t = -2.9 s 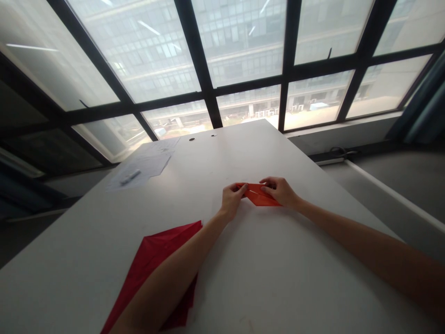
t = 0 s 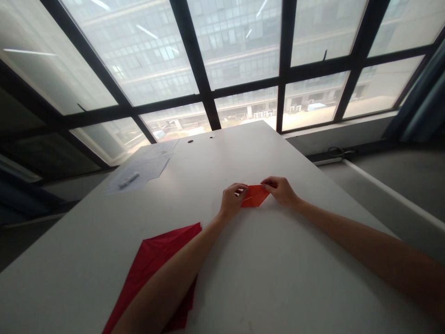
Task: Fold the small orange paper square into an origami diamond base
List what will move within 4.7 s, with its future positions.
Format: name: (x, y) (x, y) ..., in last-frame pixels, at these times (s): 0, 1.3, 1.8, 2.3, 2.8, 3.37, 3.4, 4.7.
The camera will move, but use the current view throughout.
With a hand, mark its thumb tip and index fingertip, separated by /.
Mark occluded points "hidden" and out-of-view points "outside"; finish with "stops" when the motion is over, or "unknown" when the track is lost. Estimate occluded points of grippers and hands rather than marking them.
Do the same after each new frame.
small orange origami paper: (254, 196) (244, 186) (247, 195) (246, 193) (248, 192) (249, 193) (249, 192) (245, 187)
left hand: (250, 190)/(249, 188) (238, 181)/(238, 183) (241, 180)/(246, 177) (242, 183)/(243, 177) (241, 181)/(243, 180) (245, 184)/(246, 180) stops
right hand: (262, 185)/(260, 185) (263, 183)/(258, 186) (260, 190)/(257, 190) (262, 187)/(258, 187) (264, 187)/(259, 186) (270, 182)/(265, 173) (270, 181)/(264, 172) (257, 198)/(246, 189)

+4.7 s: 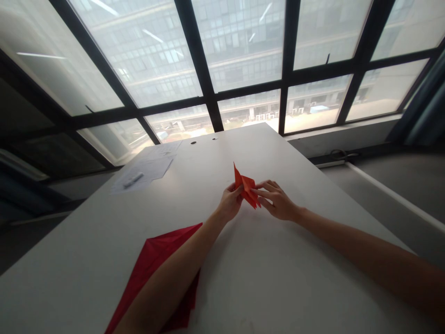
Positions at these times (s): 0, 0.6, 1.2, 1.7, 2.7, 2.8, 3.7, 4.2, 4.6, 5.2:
small orange origami paper: (247, 188) (248, 192) (254, 195) (254, 196) (261, 193) (259, 193) (260, 189) (260, 193) (254, 190) (259, 190)
left hand: (246, 186)/(246, 182) (251, 189)/(250, 185) (245, 183)/(246, 183) (243, 183)/(244, 182) (258, 192)/(260, 192) (259, 192)/(253, 191) (251, 186)/(252, 181) (251, 188)/(254, 183) (250, 186)/(244, 183) (247, 188)/(249, 179)
right hand: (259, 199)/(248, 191) (258, 191)/(256, 189) (262, 193)/(260, 196) (262, 194)/(261, 196) (264, 188)/(260, 188) (263, 187)/(260, 185) (264, 186)/(263, 186) (262, 187)/(260, 180) (260, 191)/(261, 178) (267, 186)/(263, 185)

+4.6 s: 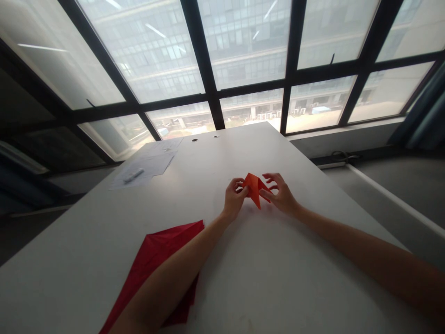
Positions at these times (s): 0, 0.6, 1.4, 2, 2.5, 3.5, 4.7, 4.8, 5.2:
small orange origami paper: (255, 188) (259, 189) (258, 190) (261, 190) (261, 183) (263, 199) (263, 198) (265, 198) (266, 195)
left hand: (251, 184)/(245, 181) (248, 187)/(249, 177) (250, 185)/(243, 184) (251, 185)/(251, 184) (244, 179)/(242, 171) (246, 189)/(252, 182) (248, 189)/(247, 190) (248, 191)/(246, 192) (242, 189)/(244, 189)
right hand: (261, 190)/(262, 177) (268, 185)/(263, 184) (259, 194)/(259, 179) (272, 182)/(272, 188) (276, 176)/(276, 182) (282, 196)/(277, 199) (276, 191)/(271, 192) (276, 190)/(272, 191) (279, 188)/(274, 189)

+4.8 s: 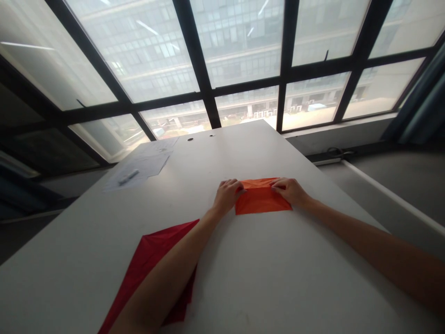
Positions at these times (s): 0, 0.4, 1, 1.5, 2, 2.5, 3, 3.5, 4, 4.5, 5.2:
small orange origami paper: (261, 196) (262, 192) (259, 192) (262, 193) (259, 198) (261, 199) (261, 197) (262, 195) (261, 183) (259, 182) (264, 190)
left hand: (245, 190)/(243, 190) (239, 187)/(241, 187) (237, 180)/(236, 175) (254, 196)/(250, 194) (257, 200)/(254, 184) (254, 200)/(257, 188) (248, 191)/(252, 190) (252, 189)/(256, 186) (251, 186)/(233, 170) (251, 187)/(246, 174) (256, 191)/(254, 193)
right hand: (272, 188)/(269, 189) (275, 186)/(271, 187) (274, 185)/(269, 186) (269, 188)/(269, 194) (267, 195)/(261, 190) (268, 196)/(264, 193) (270, 188)/(269, 189) (267, 186)/(266, 187) (277, 176)/(276, 176) (277, 176)/(276, 177) (269, 183)/(268, 183)

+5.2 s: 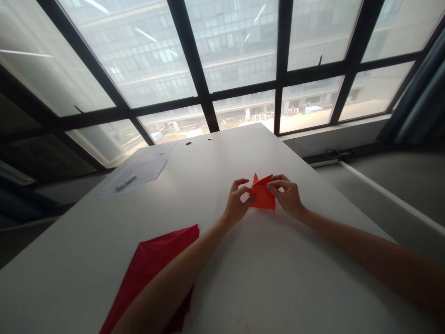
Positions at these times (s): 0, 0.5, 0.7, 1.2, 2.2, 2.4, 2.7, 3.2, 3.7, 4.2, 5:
small orange origami paper: (263, 193) (262, 200) (265, 194) (259, 197) stops
left hand: (255, 195)/(253, 196) (254, 194)/(250, 194) (256, 194)/(252, 184) (257, 196)/(253, 184) (251, 202)/(253, 184) (250, 201)/(253, 182) (252, 200)/(257, 196) (258, 207)/(259, 192) (259, 207)/(261, 195) (251, 202)/(256, 195) (252, 201)/(258, 201)
right hand: (267, 186)/(267, 186) (267, 189)/(268, 190) (270, 183)/(271, 185) (265, 191)/(265, 180) (266, 196)/(261, 191) (266, 196)/(261, 192) (265, 197)/(261, 198) (265, 202)/(261, 191) (266, 201)/(263, 201) (268, 193)/(261, 185) (265, 193)/(258, 188)

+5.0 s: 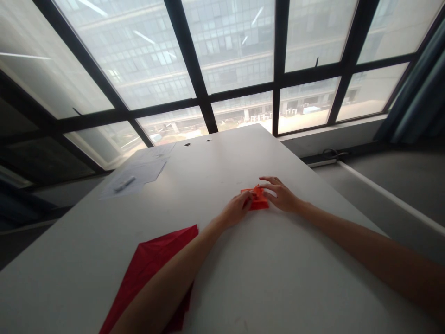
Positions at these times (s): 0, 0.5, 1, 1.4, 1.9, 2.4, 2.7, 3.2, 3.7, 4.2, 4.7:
left hand: (251, 201)/(257, 201) (250, 204)/(258, 198) (245, 204)/(251, 200) (245, 195)/(247, 191) (248, 196)/(247, 199) (247, 190)/(244, 190) (249, 198)/(250, 186) (254, 202)/(247, 182) (254, 199)/(259, 196) (259, 203)/(257, 183) (253, 203)/(254, 185)
right hand: (264, 193)/(256, 189) (267, 196)/(258, 194) (267, 197)/(258, 192) (267, 191)/(268, 197) (264, 196)/(269, 199) (264, 194)/(266, 198) (268, 192)/(268, 194) (267, 191)/(271, 197) (269, 187)/(268, 186) (274, 185)/(274, 187) (270, 184)/(268, 182)

